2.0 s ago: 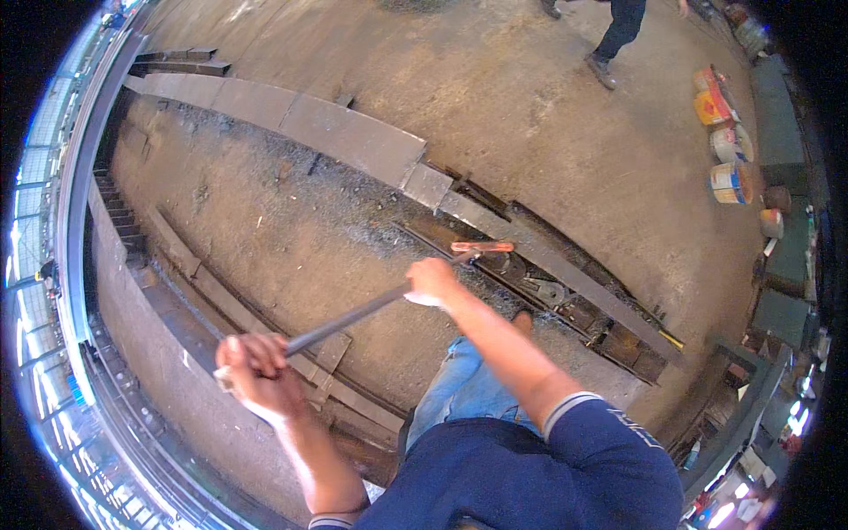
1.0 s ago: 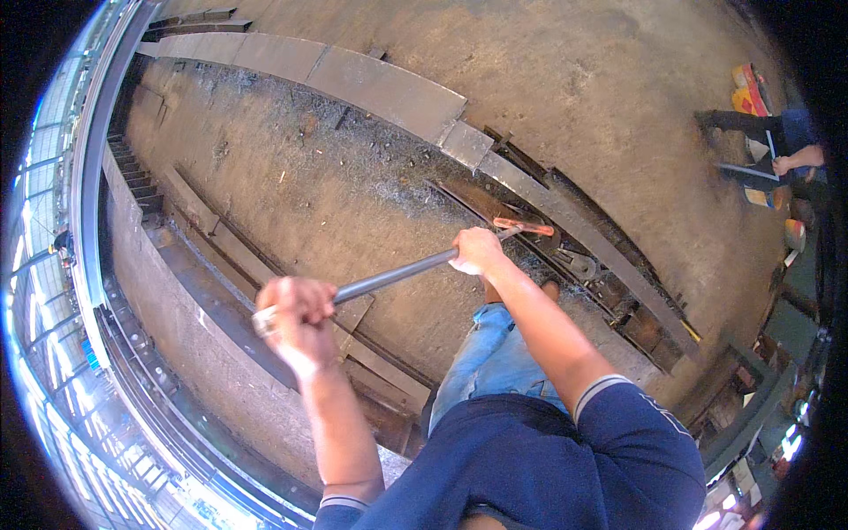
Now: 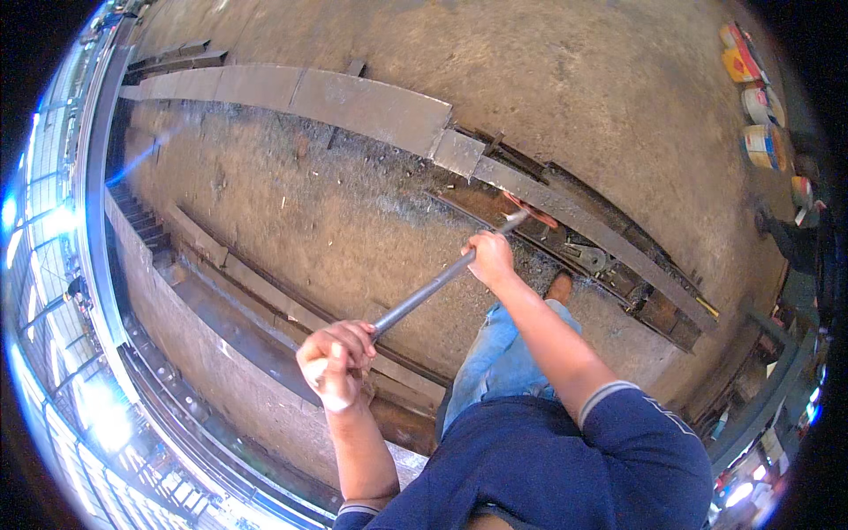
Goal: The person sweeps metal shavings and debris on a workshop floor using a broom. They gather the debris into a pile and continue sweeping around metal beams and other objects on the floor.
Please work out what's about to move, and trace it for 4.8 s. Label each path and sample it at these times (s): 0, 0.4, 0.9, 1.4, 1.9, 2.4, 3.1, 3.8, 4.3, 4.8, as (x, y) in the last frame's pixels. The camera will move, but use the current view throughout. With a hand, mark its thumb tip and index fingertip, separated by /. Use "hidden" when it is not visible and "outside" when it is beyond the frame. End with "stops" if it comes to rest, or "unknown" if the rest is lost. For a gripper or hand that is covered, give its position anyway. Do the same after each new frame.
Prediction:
broom with orange head and metal handle: (464, 261) (424, 289) (449, 282) (496, 333) (633, 379) (619, 381) (583, 390) (564, 398) (539, 385) (526, 368)
left hand: (336, 358)/(350, 373) (318, 456)/(323, 450) (347, 431)/(354, 438) outside (605, 398)/(604, 397) (624, 455)/(628, 449) (578, 481)/(586, 477) (520, 488)/(524, 488) (524, 496)/(530, 496) (498, 481)/(498, 480)
right hand: (469, 251)/(471, 251) (427, 280)/(431, 277) (435, 277)/(441, 274) (447, 306)/(464, 300) (628, 370)/(629, 365) (593, 347)/(595, 345) (558, 350)/(562, 348) (556, 356)/(560, 358) (515, 339)/(519, 337) (508, 321)/(515, 320)

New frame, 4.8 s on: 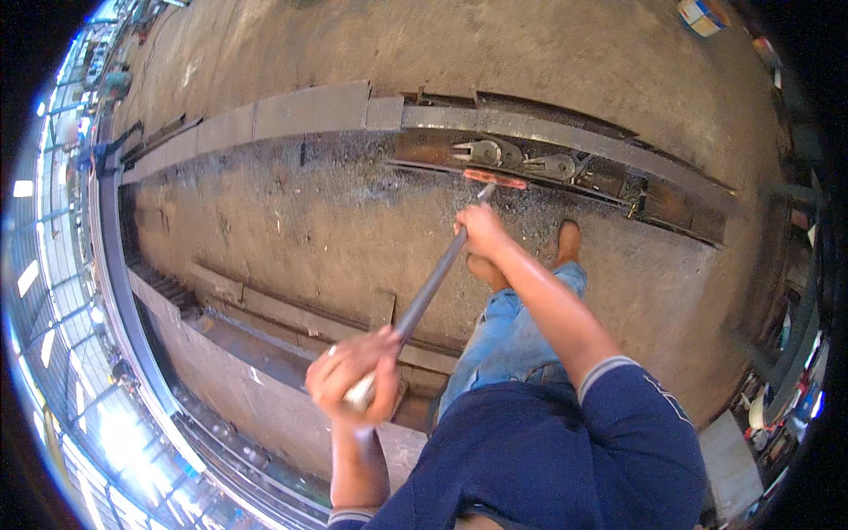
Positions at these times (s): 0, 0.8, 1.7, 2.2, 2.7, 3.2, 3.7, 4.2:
broom with orange head and metal handle: (456, 246) (490, 256) (454, 281) (567, 306) (653, 295) (687, 286) (675, 300) (668, 276)
left hand: (393, 351)/(395, 350) (371, 331)/(377, 332) (435, 442)/(421, 446) outside unknown
right hand: (459, 233)/(465, 229) (502, 244)/(506, 243) (449, 267)/(457, 264) (559, 296)/(562, 287) (637, 290)/(637, 288) (667, 297)/(668, 292) (659, 310)/(658, 299) (656, 289)/(664, 280)

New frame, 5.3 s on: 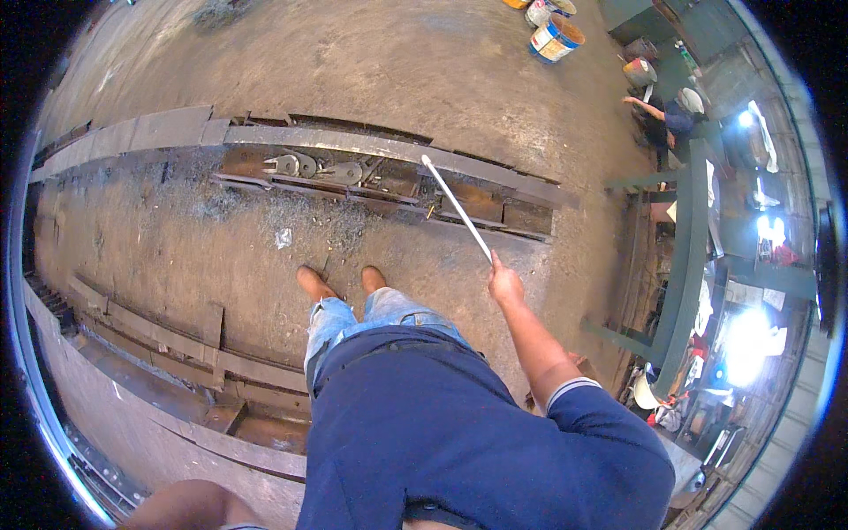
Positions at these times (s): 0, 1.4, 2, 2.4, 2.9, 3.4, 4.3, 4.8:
broom with orange head and metal handle: (488, 253) (527, 237) (520, 237) (511, 237) (424, 280) (551, 351) (476, 306) (427, 297)
right hand: (491, 270)/(493, 254) (520, 237)/(512, 222) (512, 241)/(505, 224) (508, 240)/(501, 225) (467, 301)/(471, 296) (499, 335)/(490, 314) (471, 312)/(469, 312) (421, 307)/(421, 310)

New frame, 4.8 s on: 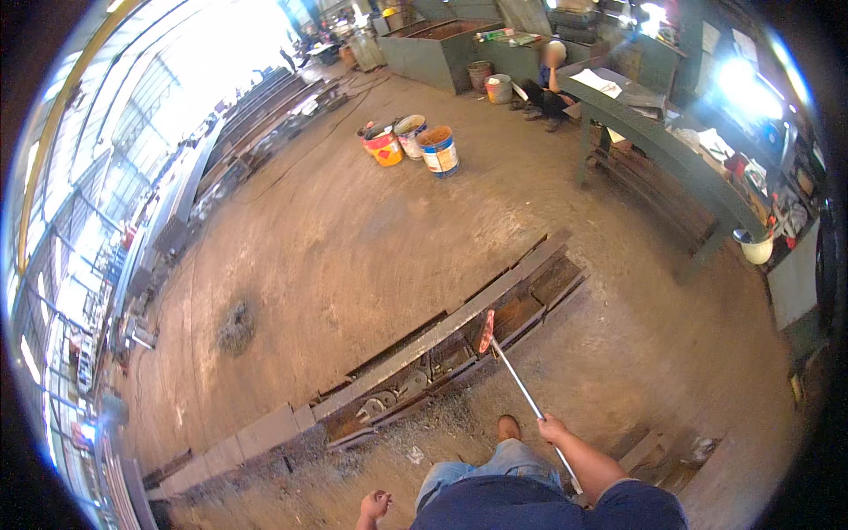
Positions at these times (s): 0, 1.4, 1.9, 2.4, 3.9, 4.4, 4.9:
broom with orange head and metal handle: (535, 408) (487, 427) (479, 422) (476, 418) (492, 433) (488, 409) (490, 413)
left hand: (390, 494)/(391, 496) (350, 443)/(349, 442) (355, 441)/(354, 438) (353, 446)/(351, 446) (363, 443)/(362, 441) (359, 441)/(358, 442) (351, 456)/(349, 457)
right hand: (537, 418)/(540, 420) (483, 440)/(493, 425) (473, 437)/(485, 422) (481, 441)/(485, 430) (485, 460)/(498, 444) (483, 414)/(486, 415) (484, 433)/(493, 423)

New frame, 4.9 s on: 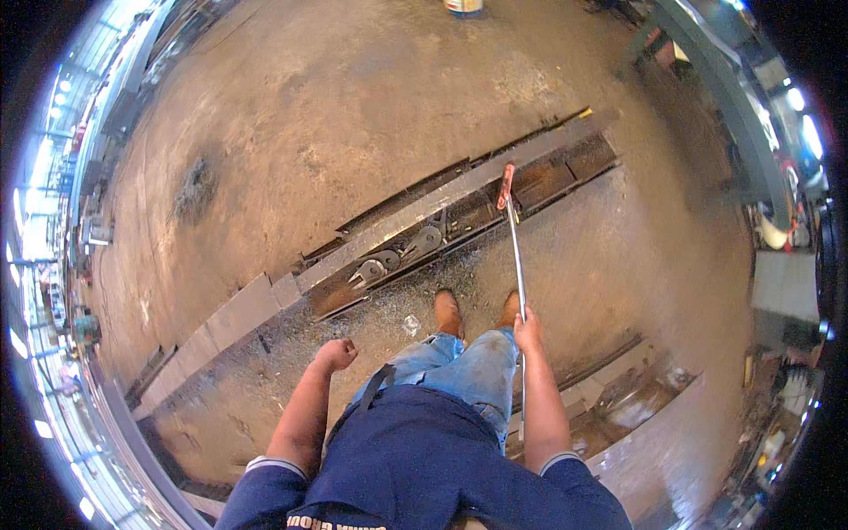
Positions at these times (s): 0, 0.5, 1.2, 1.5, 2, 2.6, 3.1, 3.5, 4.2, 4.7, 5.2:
broom with orange head and metal handle: (521, 294) (527, 300) (534, 302) (547, 286) (553, 277) (565, 301) (545, 312) (579, 357) (597, 353) (629, 350) (632, 342)
left hand: (352, 355)/(348, 355) (384, 330)/(377, 327) (397, 347)/(392, 346) (414, 355)/(408, 354) (416, 388)/(412, 388) (430, 351)/(426, 351) (401, 355)/(398, 355) (388, 328)/(385, 328) (507, 225)/(496, 215) (507, 227)/(489, 207) (501, 224)/(492, 208)
right hand: (515, 319)/(522, 306) (521, 317)/(528, 303) (532, 327)/(538, 308) (551, 305)/(554, 286) (559, 302)/(558, 280) (569, 328)/(571, 304) (552, 334)/(553, 310) (581, 379)/(585, 362) (594, 355)/(592, 353) (603, 339)/(599, 335) (606, 334)/(602, 327)

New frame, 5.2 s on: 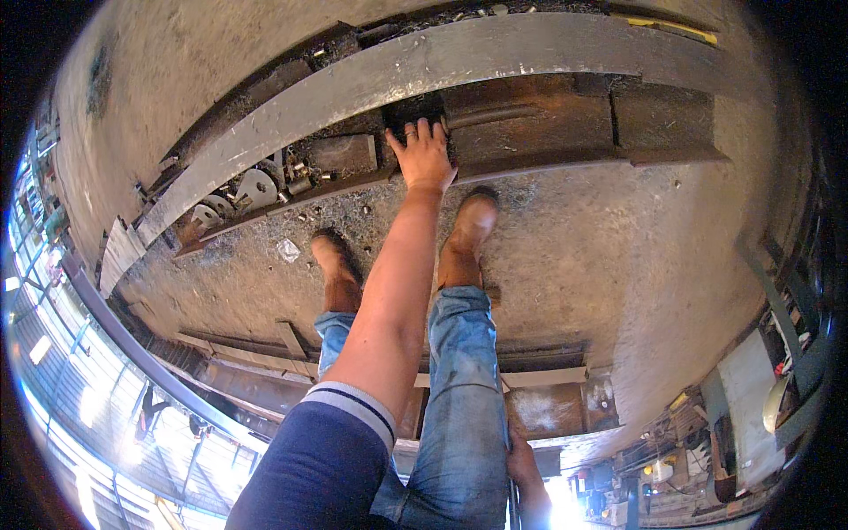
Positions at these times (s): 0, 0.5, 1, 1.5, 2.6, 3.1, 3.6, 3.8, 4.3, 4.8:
broom with orange head and metal handle: (511, 488) (508, 490) (508, 490) (510, 489) (510, 488) (509, 489) (507, 491) (507, 487) (536, 464) (560, 461)
clump of metal shavings: (419, 122) (419, 122) (419, 122) (420, 125) (429, 128) (434, 127) (432, 125) (425, 126) (381, 212) (352, 309)
left hand: (442, 159)/(435, 122) (452, 163)/(430, 122) (449, 162)/(439, 122) (443, 144)/(426, 124) (450, 147)/(430, 99) (433, 133)/(434, 103) (440, 146)/(416, 106) (437, 149)/(405, 111) (407, 216)/(372, 196) (375, 302)/(341, 285)
right hand: (499, 444)/(508, 420) (494, 445)/(504, 421) (492, 444)/(502, 420) (494, 444)/(503, 422) (503, 427)/(496, 422) (498, 434)/(496, 425) (493, 437)/(494, 424) (493, 438)/(495, 423) (511, 431)/(515, 411) (532, 424)/(533, 413)

